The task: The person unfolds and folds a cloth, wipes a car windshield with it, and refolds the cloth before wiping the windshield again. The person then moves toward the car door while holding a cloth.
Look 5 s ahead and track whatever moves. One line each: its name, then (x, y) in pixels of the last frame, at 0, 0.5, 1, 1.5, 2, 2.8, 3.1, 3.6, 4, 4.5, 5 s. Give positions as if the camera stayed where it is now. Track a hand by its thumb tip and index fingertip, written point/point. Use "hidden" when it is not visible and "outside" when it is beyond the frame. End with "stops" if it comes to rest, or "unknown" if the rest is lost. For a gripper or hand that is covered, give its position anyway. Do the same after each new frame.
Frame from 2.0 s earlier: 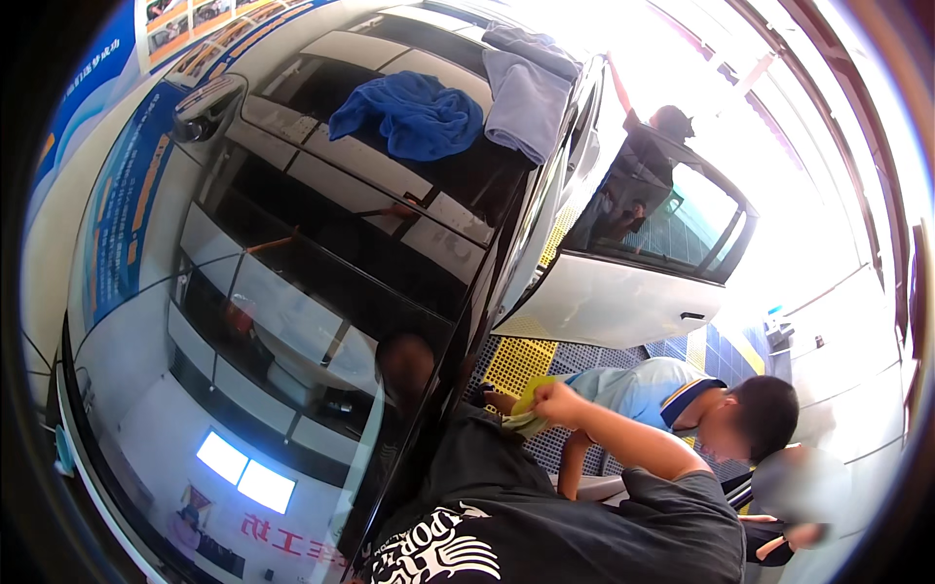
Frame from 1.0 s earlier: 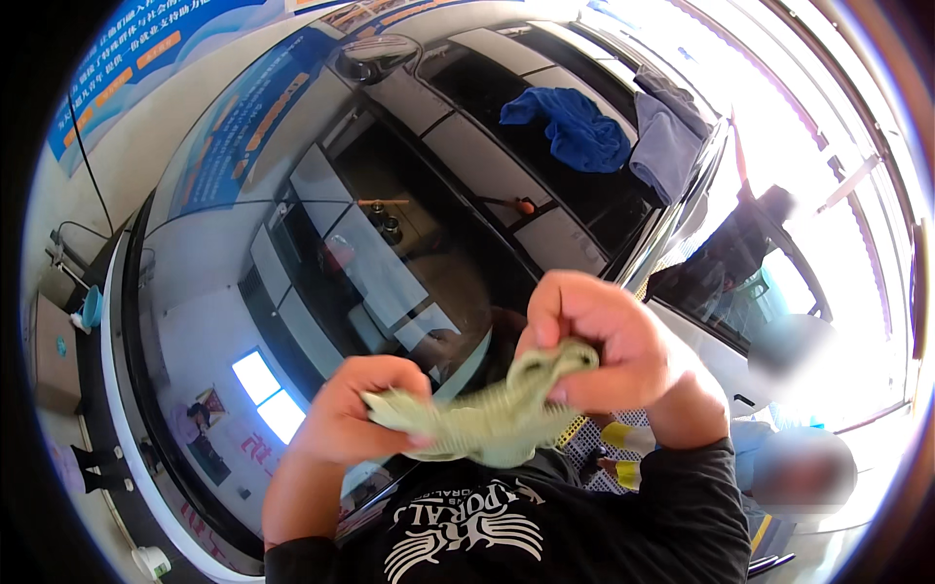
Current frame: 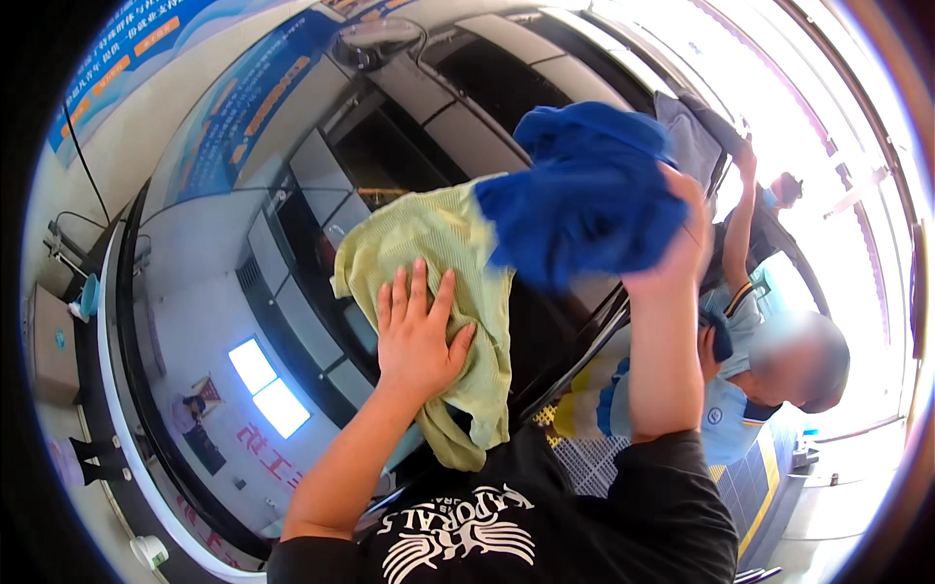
light green waffle cloth: (438, 299) (448, 293) (446, 293) (449, 298) (465, 350) (446, 296) (446, 302) (464, 347) (469, 401) (444, 403) (401, 390)
blue plush towel: (589, 197) (608, 460) (554, 489) (448, 479) (545, 174) (614, 118) stops
left hand: (467, 326)/(447, 273) (466, 318)/(451, 268) (460, 318)/(446, 268) (463, 315)/(449, 265) (462, 340)/(441, 288) (404, 334)/(367, 312) (413, 341)/(383, 321) (348, 393)/(358, 347) (345, 446)/(328, 417) (299, 437)/(290, 429) (188, 381)/(182, 371)
right hand: (668, 173)/(646, 154) (551, 532)/(479, 537) outside outside (620, 79)/(589, 80) (553, 260)/(571, 236) (487, 326)/(509, 294) (573, 316)/(553, 269) (605, 367)/(606, 323) (616, 334)/(613, 318) (642, 341)/(640, 290)

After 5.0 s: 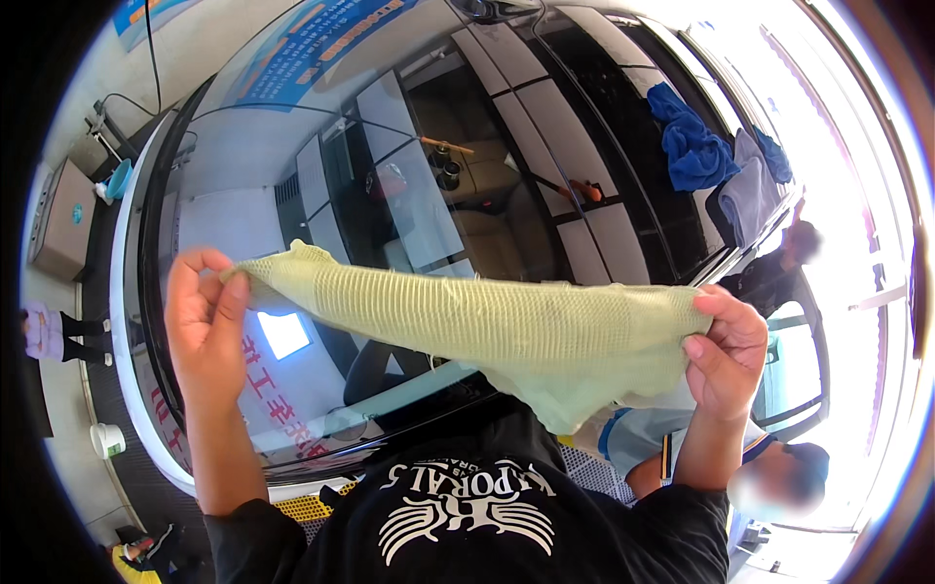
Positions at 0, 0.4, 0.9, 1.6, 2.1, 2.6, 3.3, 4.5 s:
light green waffle cloth: (482, 326) (468, 289) (435, 280) (473, 235) (512, 265) (514, 266) (526, 284) (511, 274)
left hand: (234, 272)/(228, 261) (216, 256)/(206, 210) (194, 205)/(196, 173) (230, 190)/(223, 106) (169, 212)/(179, 182) (258, 219)/(258, 172) (475, 315)/(487, 242) (430, 314)/(443, 280)
right hand: (686, 342)/(697, 295) (715, 319)/(721, 282) (666, 333)/(667, 303) (714, 314)/(738, 263) (781, 314)/(783, 298) (726, 273)/(727, 249) (577, 329)/(571, 281) (511, 254)/(514, 200)

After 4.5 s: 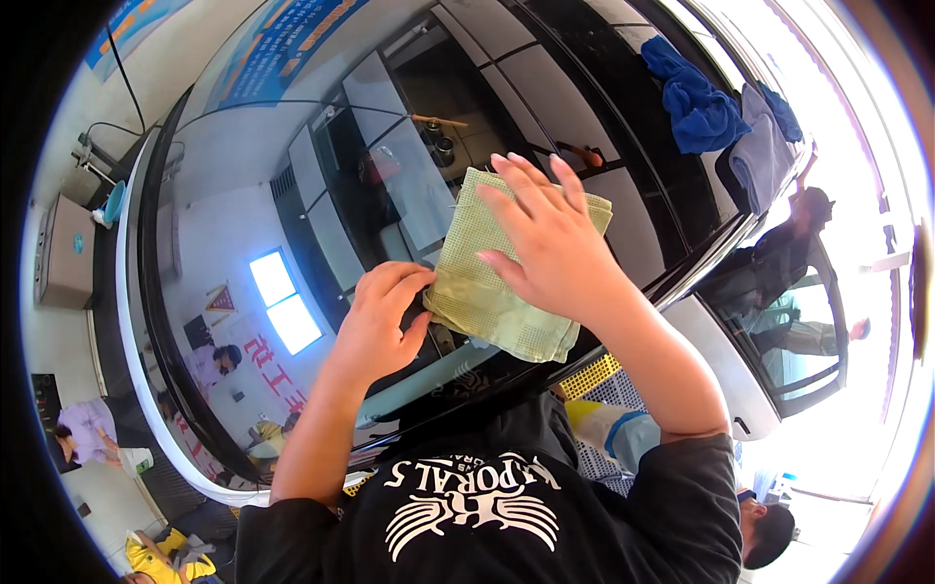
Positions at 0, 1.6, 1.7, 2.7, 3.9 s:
light green waffle cloth: (504, 270) (355, 254) (342, 266) (441, 274) (455, 221)
left hand: (422, 317)/(432, 282) (358, 247)/(337, 211) (342, 258)/(319, 223) (463, 302)/(465, 231) (483, 220)/(497, 153)
right hand: (502, 250)/(499, 189) (670, 156)/(669, 123) (675, 158)/(674, 124) (670, 166)/(669, 129) (648, 179)/(659, 132)

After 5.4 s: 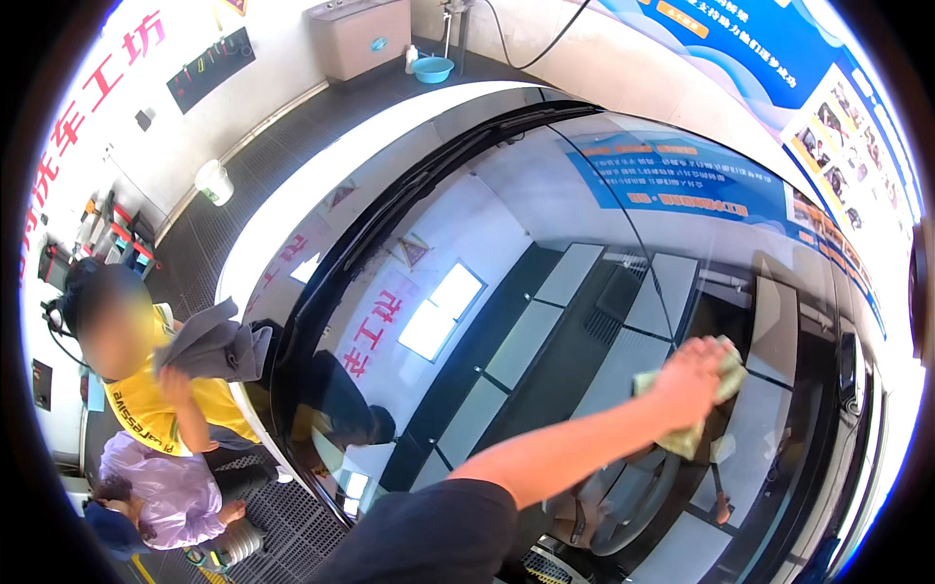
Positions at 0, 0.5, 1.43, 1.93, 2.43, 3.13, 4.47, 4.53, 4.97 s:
light green waffle cloth: (690, 394) (369, 300) (657, 277) (523, 229) (358, 298) (506, 331) (673, 358) (646, 335) (554, 318)
left hand: (707, 401)/(710, 374) (382, 278)/(361, 274) (688, 274)/(692, 254) (542, 217)/(530, 200) (365, 276)/(353, 271) (420, 270)/(475, 275) (681, 372)/(705, 345) (656, 347)/(671, 323) (586, 332)/(583, 319)

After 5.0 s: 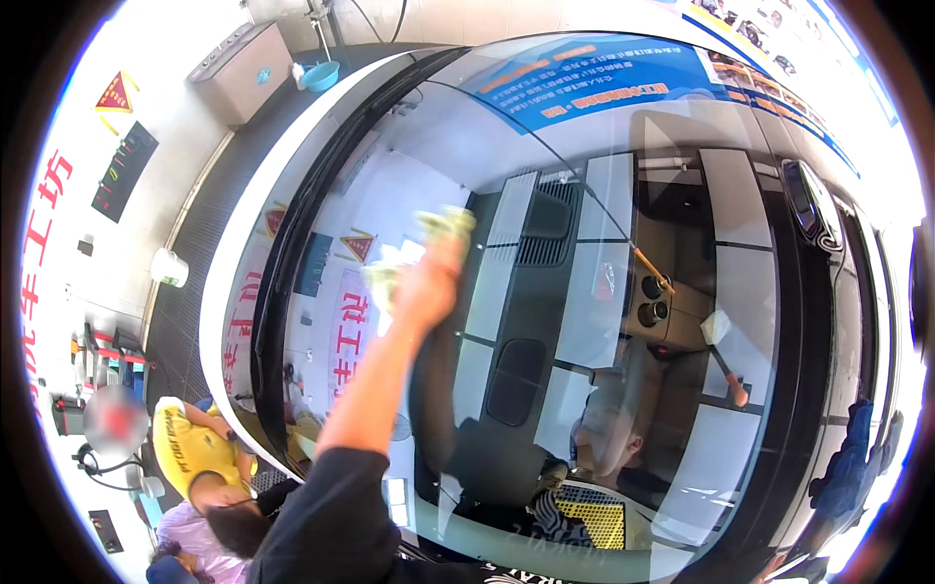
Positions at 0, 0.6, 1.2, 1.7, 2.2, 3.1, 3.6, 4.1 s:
light green waffle cloth: (419, 263) (338, 304) (426, 339) (645, 575) (357, 435) (655, 474) (732, 233) (694, 495)
left hand: (453, 264)/(454, 251) (360, 299)/(362, 298) (422, 355)/(429, 339) outside/(662, 578) (361, 447)/(347, 414) (645, 489)/(687, 474) (748, 251)/(750, 233) (679, 500)/(707, 500)
right hand: (867, 443)/(892, 412) (766, 559)/(795, 546) (758, 577)/(784, 564) (762, 564)/(786, 551) (770, 552)/(792, 538) outside/(767, 565) outside/(757, 568) outside/(754, 573)

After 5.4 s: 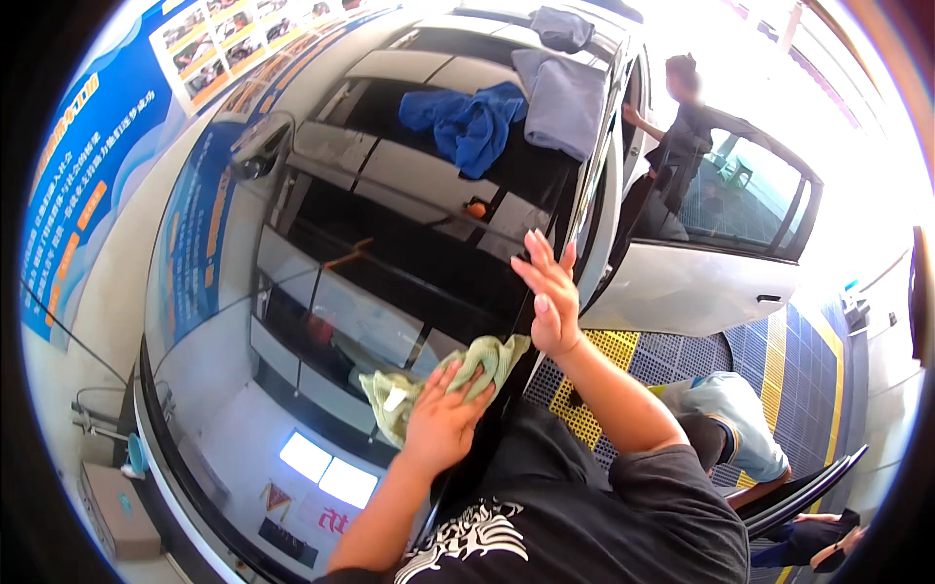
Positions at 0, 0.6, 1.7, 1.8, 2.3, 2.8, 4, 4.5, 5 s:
light green waffle cloth: (443, 385) (447, 449) outside outside (371, 419) (398, 439) (417, 439) (408, 453) outside
left hand: (472, 409)/(490, 384) (401, 502)/(363, 353) (163, 571)/(145, 570) unknown
right hand: (539, 294)/(516, 260) (446, 427)/(464, 407) (651, 505)/(659, 392) (696, 553)/(671, 395) (423, 276)/(417, 259) (520, 410)/(520, 411) (483, 368)/(492, 358) (522, 385)/(521, 370) (681, 473)/(678, 447)

